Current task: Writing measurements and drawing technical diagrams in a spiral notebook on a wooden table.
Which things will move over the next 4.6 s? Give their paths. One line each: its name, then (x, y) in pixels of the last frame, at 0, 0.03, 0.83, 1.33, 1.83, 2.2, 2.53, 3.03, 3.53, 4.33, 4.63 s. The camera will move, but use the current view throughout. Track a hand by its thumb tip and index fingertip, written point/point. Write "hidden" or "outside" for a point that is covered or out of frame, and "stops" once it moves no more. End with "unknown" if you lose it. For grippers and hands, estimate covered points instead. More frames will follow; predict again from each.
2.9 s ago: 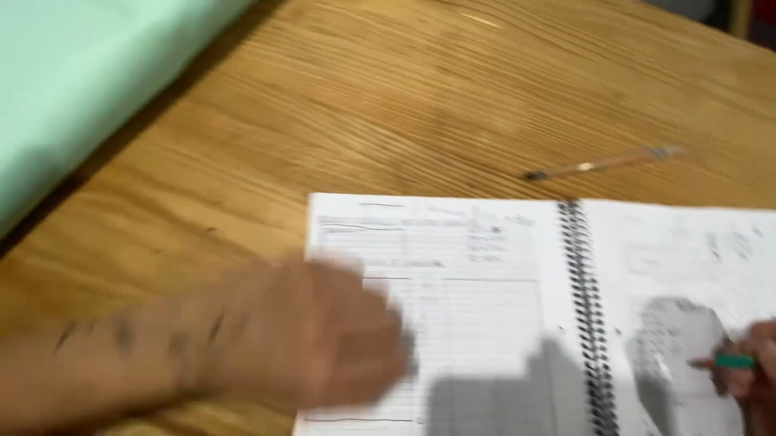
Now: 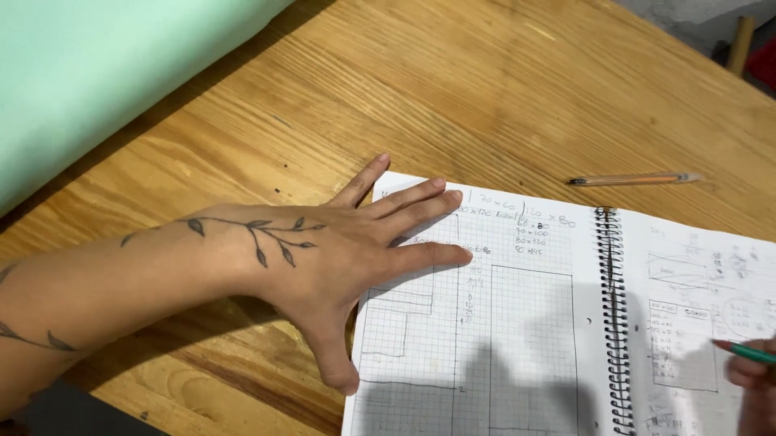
green pencil: (752, 352) (749, 359) (483, 402) (503, 414) (767, 370) outside outside outside outside outside outside
left hand: (343, 404)/(470, 253) (344, 404)/(470, 254) (343, 398)/(461, 253) (338, 400)/(464, 256) (343, 398)/(475, 225) (330, 395)/(479, 224) (328, 393)/(498, 225) (327, 397)/(492, 223) (329, 400)/(494, 225) (321, 400)/(487, 222) (328, 400)/(491, 223)
right hand: outside/(766, 336) outside/(766, 336) (452, 394)/(457, 395) (449, 399)/(454, 401) (732, 359)/(726, 337) outside outside/(742, 360) outside/(736, 357) (773, 352)/(731, 360) (767, 352)/(724, 359) (763, 352)/(722, 362)

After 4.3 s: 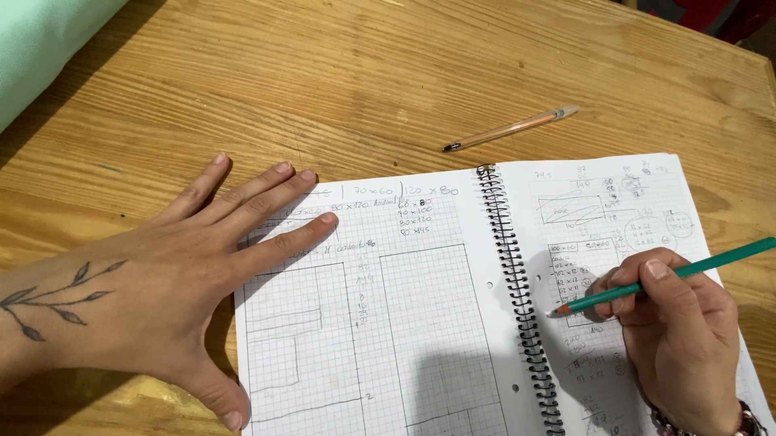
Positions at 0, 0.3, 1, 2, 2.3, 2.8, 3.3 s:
green pencil: (667, 276) (667, 277) (664, 278) (739, 274) (716, 272) (719, 273) (735, 279)
left hand: outside/(334, 216) outside/(335, 217) outside/(337, 218) (285, 360)/(335, 215) (259, 407)/(336, 215) (261, 408)/(337, 215) (256, 424)/(337, 216)
right hand: (651, 263)/(618, 281) (649, 263)/(618, 283) (648, 263)/(619, 286) (648, 298)/(688, 286) (631, 296)/(666, 289) (628, 295)/(659, 290) (637, 293)/(673, 289)

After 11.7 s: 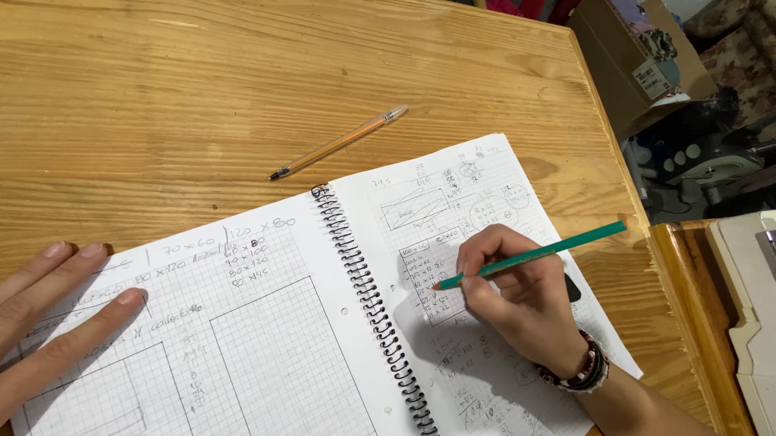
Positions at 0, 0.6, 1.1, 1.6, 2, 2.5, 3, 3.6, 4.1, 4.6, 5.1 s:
green pencil: (530, 256) (543, 243) (538, 245) (544, 246) (570, 222) (550, 251) (386, 278) (238, 316) (241, 315) (238, 319) (188, 362)
right hand: (463, 283)/(466, 281) (470, 268)/(481, 260) (464, 278)/(465, 275) (464, 278)/(467, 275) (492, 255)/(505, 249) (485, 262)/(489, 261) (318, 313)/(331, 301) (163, 357)/(164, 346) (169, 358)/(169, 350) (166, 357)/(165, 352) (108, 405)/(120, 406)

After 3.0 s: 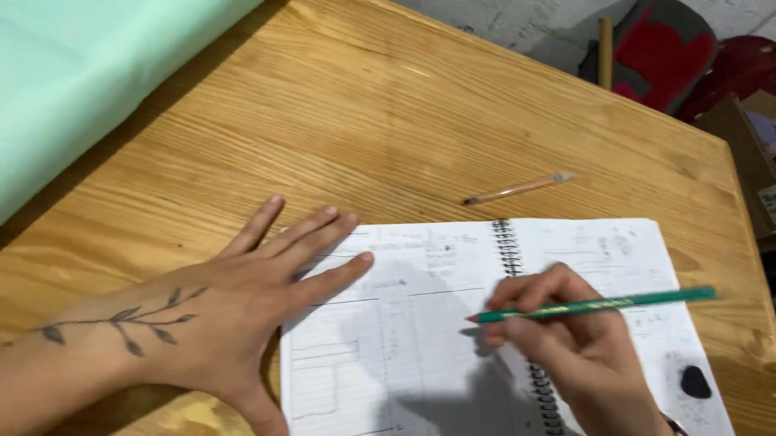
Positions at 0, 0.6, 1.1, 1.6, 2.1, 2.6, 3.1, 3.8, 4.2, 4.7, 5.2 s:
green pencil: (592, 305) (464, 295) (462, 295) (460, 297) (446, 314) (444, 316) (442, 312) (453, 313) (458, 312) (462, 313) (455, 287)
left hand: outside/(370, 253) (316, 420)/(354, 243) (315, 425)/(353, 244) (316, 432)/(353, 244) (313, 433)/(350, 245) (315, 433)/(350, 246) (314, 435)/(348, 245) stops
right hand: (516, 314)/(528, 309) (386, 307)/(396, 298) (385, 309)/(393, 303) (384, 308)/(390, 303) (365, 325)/(378, 328) (367, 337)/(374, 333) (364, 334)/(374, 332) (374, 332)/(382, 331) (377, 332)/(383, 330) (378, 333)/(386, 332) (386, 300)/(395, 299)

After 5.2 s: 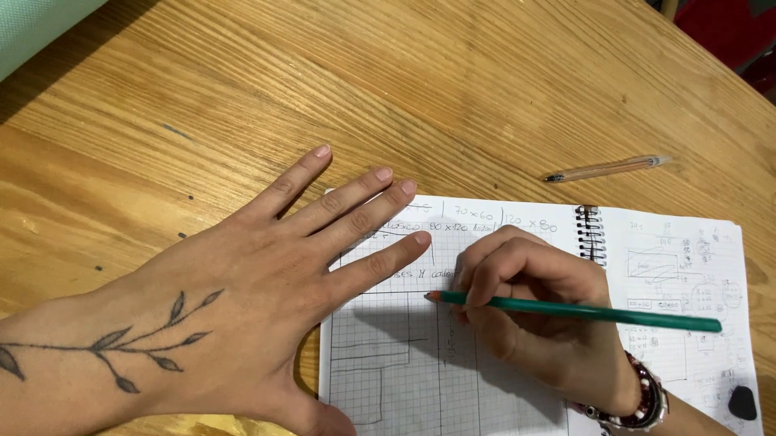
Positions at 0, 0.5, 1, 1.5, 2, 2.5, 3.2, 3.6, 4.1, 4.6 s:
green pencil: (574, 311) (564, 314) (561, 314) (562, 327) (564, 339) (581, 318) (575, 332) (577, 331) (577, 320) (577, 312)
right hand: (470, 310)/(479, 309) (459, 312)/(473, 308) (457, 310)/(469, 310) (452, 324)/(473, 335) (456, 341)/(475, 348) (470, 320)/(489, 322) (456, 347)/(478, 348) (452, 341)/(473, 345) (452, 323)/(472, 331) (457, 310)/(472, 319)

